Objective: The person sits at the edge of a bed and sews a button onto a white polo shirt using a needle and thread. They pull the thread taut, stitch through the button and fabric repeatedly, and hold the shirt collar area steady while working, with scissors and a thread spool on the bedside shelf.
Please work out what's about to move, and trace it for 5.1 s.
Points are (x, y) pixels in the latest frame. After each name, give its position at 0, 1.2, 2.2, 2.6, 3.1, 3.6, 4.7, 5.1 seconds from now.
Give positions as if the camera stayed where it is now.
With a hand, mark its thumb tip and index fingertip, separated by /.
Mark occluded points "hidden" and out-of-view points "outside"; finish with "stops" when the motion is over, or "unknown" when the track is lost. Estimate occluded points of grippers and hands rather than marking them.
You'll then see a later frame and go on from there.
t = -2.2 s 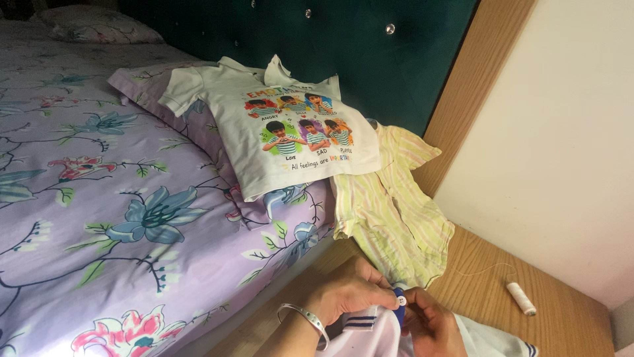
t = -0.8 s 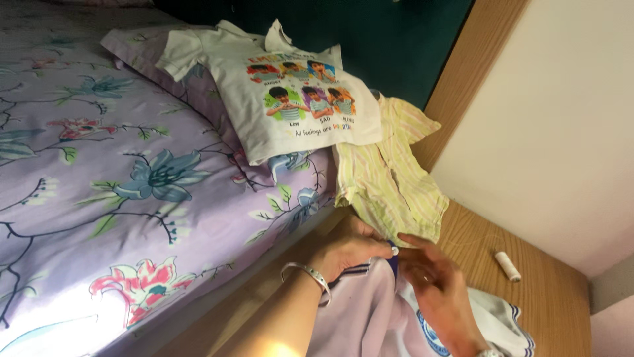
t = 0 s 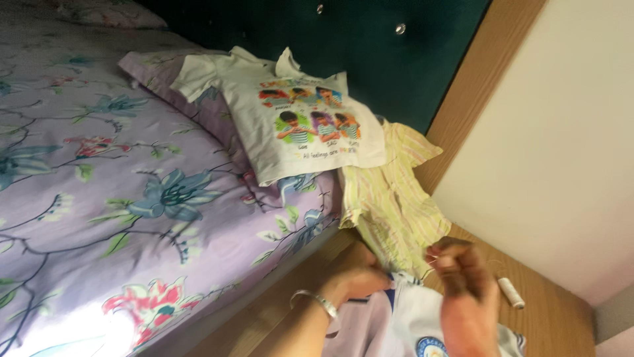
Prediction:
white polo shirt with navy trim: (394, 325) (382, 319) (382, 323) (382, 324) (385, 334) (380, 327) (400, 304) (401, 308)
sewing needle with white thread: (433, 260) (398, 295) (398, 291) (398, 289) hidden hidden (456, 224) hidden
left hand: (388, 286)/(384, 279) (389, 285)/(381, 284) (389, 294)/(387, 282) (391, 290)/(389, 281) (391, 286)/(391, 277) (393, 275)/(395, 266) (399, 264)/(397, 259) (393, 269)/(390, 264)
right hand: (443, 259)/(441, 258) (406, 297)/(406, 291) (403, 296)/(402, 288) (401, 303)/(402, 293) (398, 292)/(404, 292) (401, 285)/(403, 282) (475, 211)/(464, 216) (438, 254)/(433, 249)

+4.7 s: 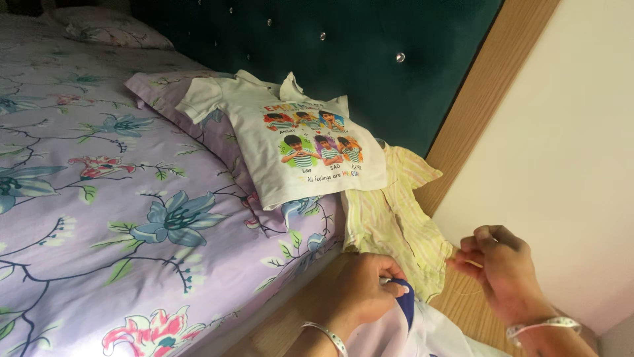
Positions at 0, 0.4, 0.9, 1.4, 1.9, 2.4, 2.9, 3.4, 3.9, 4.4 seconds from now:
white polo shirt with navy trim: (406, 332) (408, 337) (401, 345) (397, 348) (395, 350) (392, 349) (389, 349) stops
left hand: (404, 290)/(401, 284) (398, 296)/(395, 290) (399, 299)/(396, 293) (400, 301)/(396, 294) (402, 303)/(397, 296) (401, 305)/(395, 300) (401, 309)/(395, 308) (402, 310)/(399, 309) (400, 309)/(393, 307) (398, 305)/(386, 305)
right hand: (479, 234)/(467, 239) (442, 278)/(438, 273) (417, 300)/(407, 295) (415, 304)/(406, 302) (413, 307)/(408, 302) (414, 307)/(410, 302) (410, 311)/(406, 305) (406, 318)/(403, 311) (410, 313)/(406, 304) (407, 303)/(410, 298)

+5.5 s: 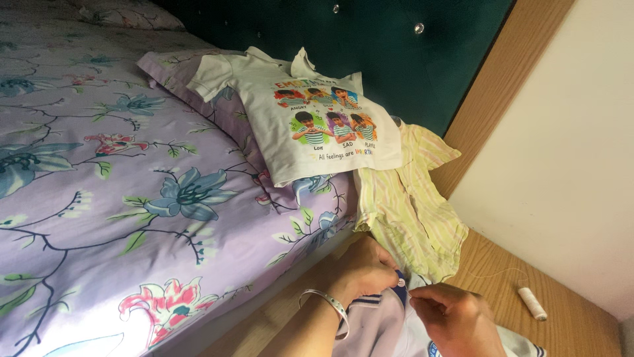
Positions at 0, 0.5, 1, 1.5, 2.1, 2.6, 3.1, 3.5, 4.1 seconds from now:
white polo shirt with navy trim: (394, 327) (392, 328) (395, 330) (392, 330) (405, 325) (402, 331) (411, 338) (427, 327) (565, 333)
sewing needle with white thread: (407, 290) (405, 290) (403, 292) (401, 293) hidden hidden hidden hidden outside
left hand: (393, 280)/(396, 274) (398, 286)/(397, 278) (401, 291)/(404, 278) (399, 280)/(400, 275) (401, 281)/(404, 278) (409, 291)/(414, 281) (412, 297)/(413, 288) (433, 274)/(429, 265) outside/(627, 233)
right hand: (416, 299)/(416, 289) (409, 296)/(411, 288) (407, 291)/(410, 302) (409, 298)/(410, 310) (432, 279)/(423, 282) (419, 284)/(406, 282) (463, 256)/(454, 255) (504, 226)/(499, 225) outside

